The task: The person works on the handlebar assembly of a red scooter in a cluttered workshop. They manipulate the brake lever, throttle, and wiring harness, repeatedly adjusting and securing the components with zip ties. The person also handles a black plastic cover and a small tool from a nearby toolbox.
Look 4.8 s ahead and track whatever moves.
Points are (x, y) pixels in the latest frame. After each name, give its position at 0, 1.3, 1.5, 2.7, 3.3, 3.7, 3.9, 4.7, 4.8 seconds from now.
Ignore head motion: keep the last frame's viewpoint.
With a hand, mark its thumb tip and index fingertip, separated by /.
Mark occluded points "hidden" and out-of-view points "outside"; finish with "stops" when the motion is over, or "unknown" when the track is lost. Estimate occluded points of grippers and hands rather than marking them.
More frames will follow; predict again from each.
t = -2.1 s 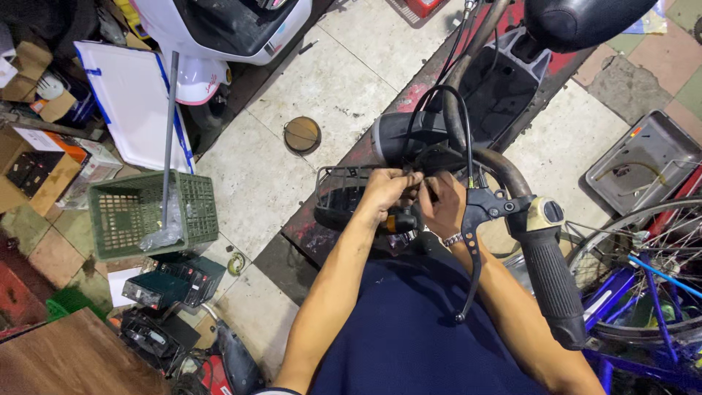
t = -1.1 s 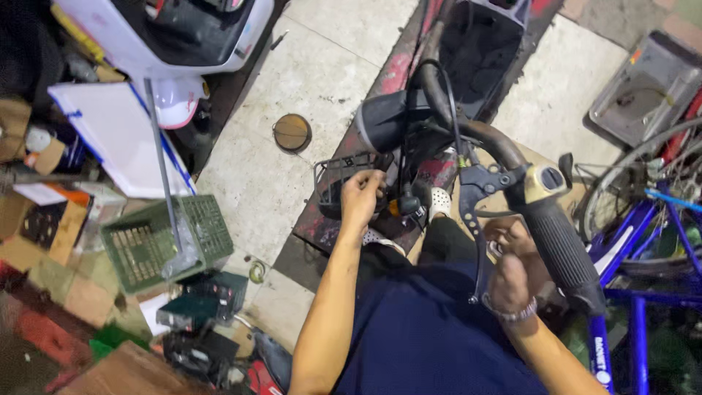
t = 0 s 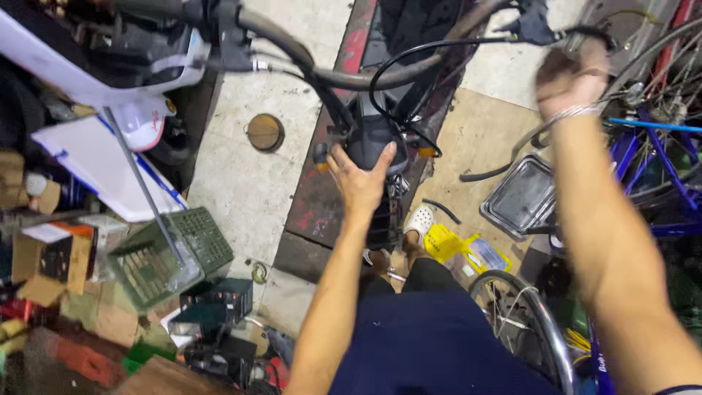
scooter handlebar assembly with black headlight: (372, 113) (366, 108) (351, 98) (372, 74) (371, 71) (355, 79) (355, 85) (410, 90) (409, 86)
left hand: (393, 150)/(338, 145) (360, 150)/(334, 123) (325, 133)/(322, 105) (319, 54)/(332, 49) (311, 57)/(326, 51) (312, 105)/(313, 98) (324, 121)/(316, 111) (444, 133)/(391, 129) (451, 127)/(391, 130)
right hand: (572, 46)/(560, 54) (367, 155)/(382, 148) (327, 146)/(360, 147) (309, 63)/(352, 99) (306, 70)/(354, 99) (321, 120)/(351, 116) (344, 136)/(361, 121) (459, 121)/(427, 114) (464, 112)/(432, 109)

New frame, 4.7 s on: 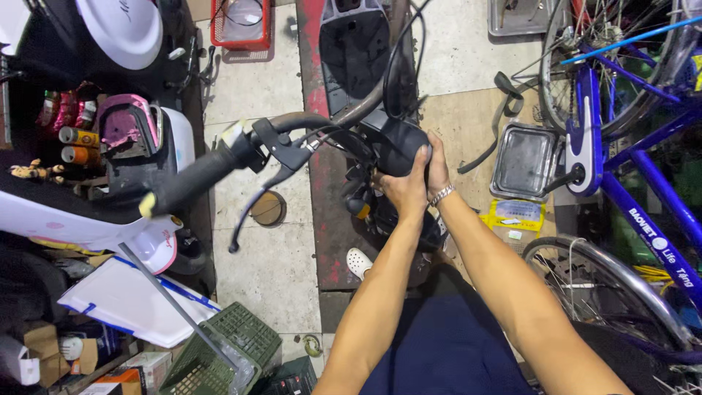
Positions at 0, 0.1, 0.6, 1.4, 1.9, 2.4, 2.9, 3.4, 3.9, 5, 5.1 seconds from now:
scooter handlebar assembly with black headlight: (376, 127) (375, 124) (374, 122) (357, 141) (357, 149) (366, 153) (353, 151) (330, 149) (332, 138) (366, 146) (369, 143)
left hand: (424, 151)/(376, 166) (427, 143)/(376, 166) (427, 133)/(377, 166) (372, 185)/(345, 177) (373, 173)/(348, 158) (377, 169)/(354, 161) (354, 201)/(346, 184) (281, 180)/(309, 168) (276, 148)/(302, 142) (386, 190)/(358, 185) (399, 184)/(368, 178)
right hand: (432, 134)/(401, 140) (432, 124)/(403, 133) (430, 117)/(413, 124) (393, 175)/(395, 166) (414, 151)/(418, 127) (410, 157)/(418, 144) (374, 193)/(386, 185) (302, 196)/(334, 182) (287, 170)/(333, 165) (409, 173)/(400, 165) (418, 161)/(406, 155)

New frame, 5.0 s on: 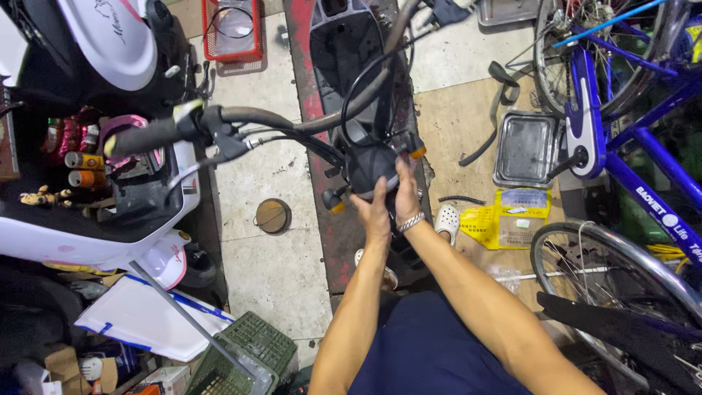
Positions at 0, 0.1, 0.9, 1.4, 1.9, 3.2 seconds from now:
scooter handlebar assembly with black headlight: (359, 140) (361, 138) (359, 129) (345, 145) (340, 153) (340, 153)
left hand: (381, 182)/(354, 182) (393, 174)/(363, 173) (401, 156)/(362, 166) (337, 191)/(336, 177) (345, 190)/(307, 181) (357, 206)/(353, 211)
right hand: (403, 165)/(394, 158) (411, 153)/(399, 149) (410, 132)/(390, 137) (366, 183)/(375, 172) (385, 155)/(390, 155) (409, 209)/(406, 206)

